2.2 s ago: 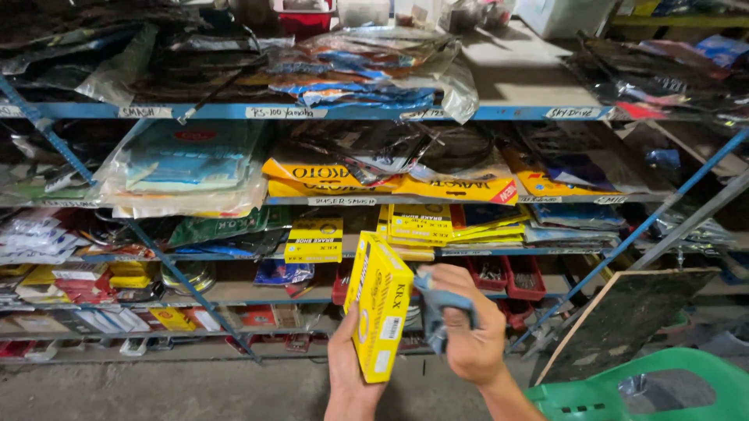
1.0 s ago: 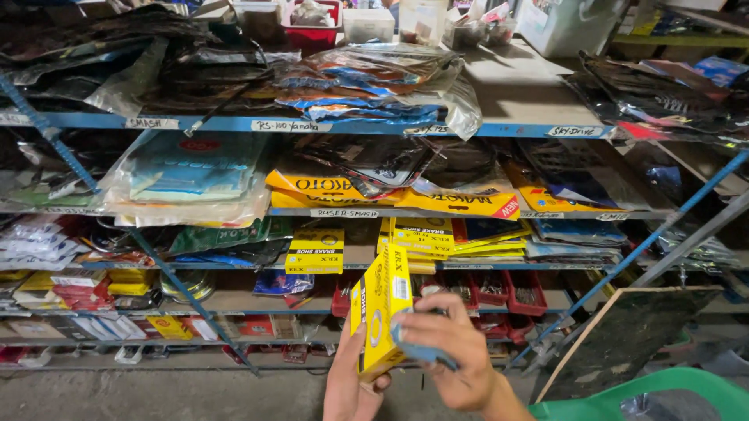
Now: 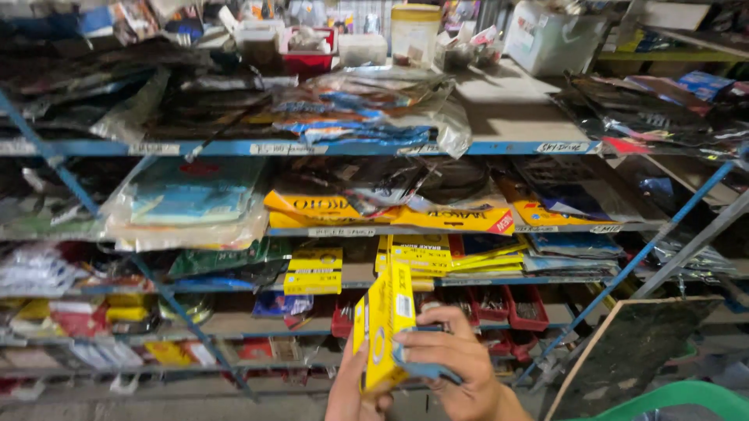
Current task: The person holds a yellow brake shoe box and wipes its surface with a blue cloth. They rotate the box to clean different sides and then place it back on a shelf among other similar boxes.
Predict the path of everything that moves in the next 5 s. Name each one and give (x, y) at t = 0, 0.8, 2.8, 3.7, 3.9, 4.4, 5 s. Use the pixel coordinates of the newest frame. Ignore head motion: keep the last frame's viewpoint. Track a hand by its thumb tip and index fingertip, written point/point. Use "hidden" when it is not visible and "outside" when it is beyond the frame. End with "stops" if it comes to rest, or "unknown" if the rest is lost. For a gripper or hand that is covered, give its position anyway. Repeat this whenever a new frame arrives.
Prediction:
yellow brake shoe box: (384, 327) (401, 341) (383, 349) (389, 344) (381, 327) (399, 320) (371, 339)
blue cloth: (424, 360) (440, 326) (420, 341) (433, 325) (413, 360) (453, 372) (437, 342)
left hand: (364, 347)/(367, 324) (375, 358)/(375, 330) (360, 365)/(367, 355) (366, 355)/(366, 351) (357, 347)/(358, 343) (381, 362)/(353, 335) (364, 380)/(365, 342)
right hand: (420, 368)/(406, 350) (430, 340)/(422, 323) (415, 359)/(407, 333) (431, 341)/(422, 317) (412, 382)/(405, 346) (453, 365)/(450, 338) (431, 366)/(427, 328)

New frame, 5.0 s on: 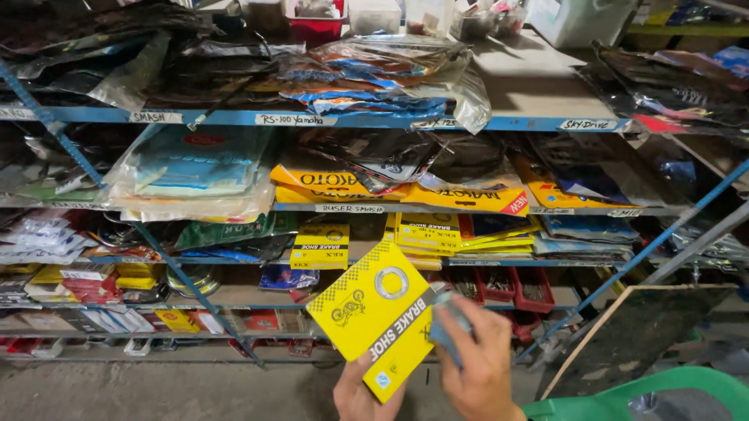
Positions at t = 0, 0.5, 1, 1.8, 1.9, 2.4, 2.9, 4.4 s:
yellow brake shoe box: (377, 319) (374, 316) (373, 319) (405, 327) (409, 322) (392, 315) (396, 312) (386, 307)
blue cloth: (446, 327) (425, 334) (401, 312) (390, 319) (377, 339) (379, 348) (380, 336) (390, 354)
left hand: (369, 360)/(370, 322) (360, 357)/(370, 323) (384, 376)/(376, 319) (398, 397)/(405, 340) (396, 393)/(402, 348) (337, 324)/(375, 302) (350, 318)/(382, 298) (336, 310)/(371, 291)
right hand: (439, 350)/(436, 313) (418, 359)/(414, 322) (403, 339)/(396, 298) (388, 336)/(371, 312) (388, 351)/(364, 335) (387, 357)/(369, 342) (383, 345)/(373, 328) (391, 361)/(379, 341)

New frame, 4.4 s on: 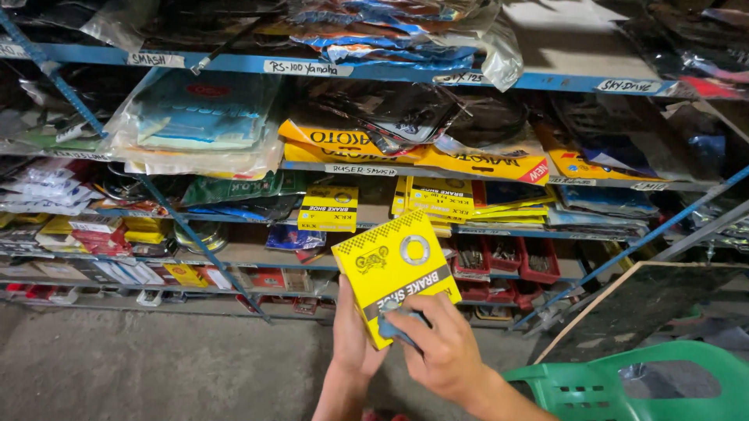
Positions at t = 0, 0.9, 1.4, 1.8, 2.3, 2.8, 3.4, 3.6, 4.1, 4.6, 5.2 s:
yellow brake shoe box: (396, 277) (390, 286) (383, 285) (403, 308) (406, 306) (418, 309) (424, 297) (427, 306) (427, 309) (426, 314) (412, 297)
blue cloth: (400, 326) (410, 297) (421, 290) (437, 258) (449, 258) (447, 262) (401, 315) (405, 298) (399, 301) (410, 269) (422, 271)
left hand: (344, 278)/(381, 260) (352, 299)/(373, 284) (340, 291)/(367, 277) (353, 303)/(378, 295) (356, 303)/(379, 296) (375, 304)/(395, 294) (371, 297)/(399, 291) (367, 292)/(406, 290) (369, 291)/(407, 284) (374, 295)/(408, 288) (350, 283)/(389, 271)
right hand: (400, 332)/(390, 312) (421, 304)/(401, 294) (437, 297)/(411, 286) (443, 271)/(430, 256) (454, 270)/(441, 253) (451, 279)/(435, 263) (419, 324)/(394, 307) (412, 314)/(395, 297) (406, 318)/(390, 300) (420, 290)/(402, 271) (431, 286)/(414, 269)

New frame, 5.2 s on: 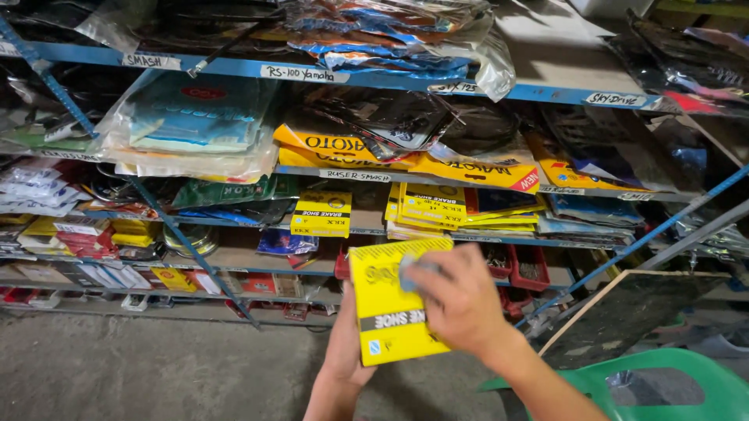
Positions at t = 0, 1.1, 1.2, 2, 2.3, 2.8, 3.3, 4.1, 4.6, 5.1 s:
blue cloth: (414, 274) (461, 258) (462, 259) (456, 288) (455, 282) (441, 303) (421, 322) (450, 285) (452, 289) (445, 282)
left hand: (342, 286)/(381, 275) (340, 292)/(391, 281) (347, 297)/(385, 279) (372, 308)/(358, 260) (371, 306)/(357, 261) (365, 300)/(352, 256) (361, 300)/(349, 258) (372, 308)/(363, 266) stops
right hand: (423, 289)/(407, 272) (449, 279)/(443, 262) (447, 277)/(440, 261) (456, 306)/(442, 279) (455, 300)/(439, 283) (449, 312)/(428, 302) (430, 328)/(409, 319) (444, 302)/(434, 284) stops

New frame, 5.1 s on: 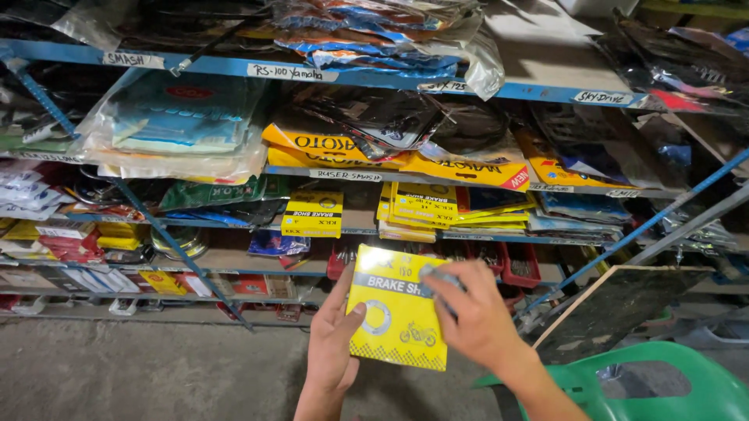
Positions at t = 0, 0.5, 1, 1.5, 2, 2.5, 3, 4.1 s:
yellow brake shoe box: (399, 306) (399, 305) (403, 305) (403, 305) (410, 304) (415, 304) (424, 317) (413, 304)
blue cloth: (438, 281) (432, 275) (438, 265) (436, 260) (436, 265) (425, 266) (397, 264) (366, 345)
left hand: (363, 311)/(355, 268) (361, 308)/(352, 266) (367, 312)/(358, 265) (365, 309)/(357, 266) (360, 297)/(362, 266) (367, 297)/(372, 268) (372, 301)/(382, 276) (321, 297)/(374, 271)
right hand: (438, 303)/(424, 283) (436, 297)/(422, 279) (444, 287)/(430, 270) (447, 276)/(430, 260) (446, 282)/(430, 270) (436, 286)/(417, 273) (405, 282)/(387, 268) (384, 357)/(363, 352)

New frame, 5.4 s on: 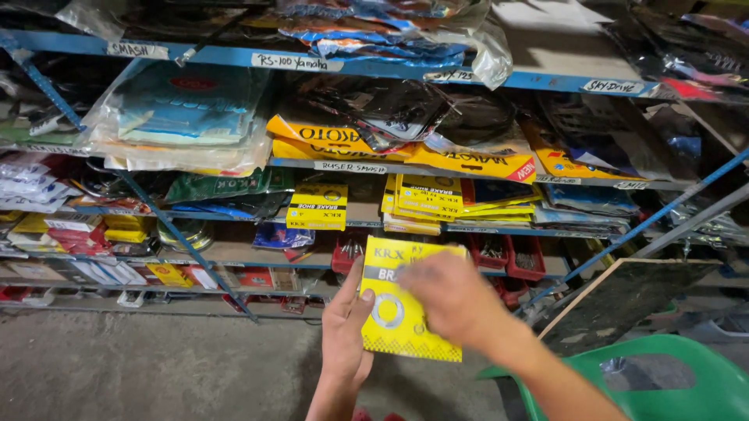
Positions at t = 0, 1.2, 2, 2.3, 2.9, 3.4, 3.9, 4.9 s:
yellow brake shoe box: (413, 298) (398, 283) (422, 336) (381, 283) (344, 233) (329, 213) stops
blue cloth: (404, 277) (422, 305) (490, 301) (447, 309) (368, 298) (347, 272) (347, 266) hidden
left hand: (371, 296)/(363, 261) (359, 287)/(353, 255) (371, 302)/(386, 281) (342, 292)/(336, 277) (327, 266)/(314, 245) (310, 234)/(299, 221) (302, 224)/(295, 217) (302, 233)/(295, 223)
right hand: (419, 295)/(401, 282) (439, 315)/(420, 304) (444, 293)/(438, 295) (420, 269)/(413, 241) (369, 254)/(382, 242) (346, 236)/(356, 226) (344, 228)/(356, 227) (348, 233)/(358, 228)

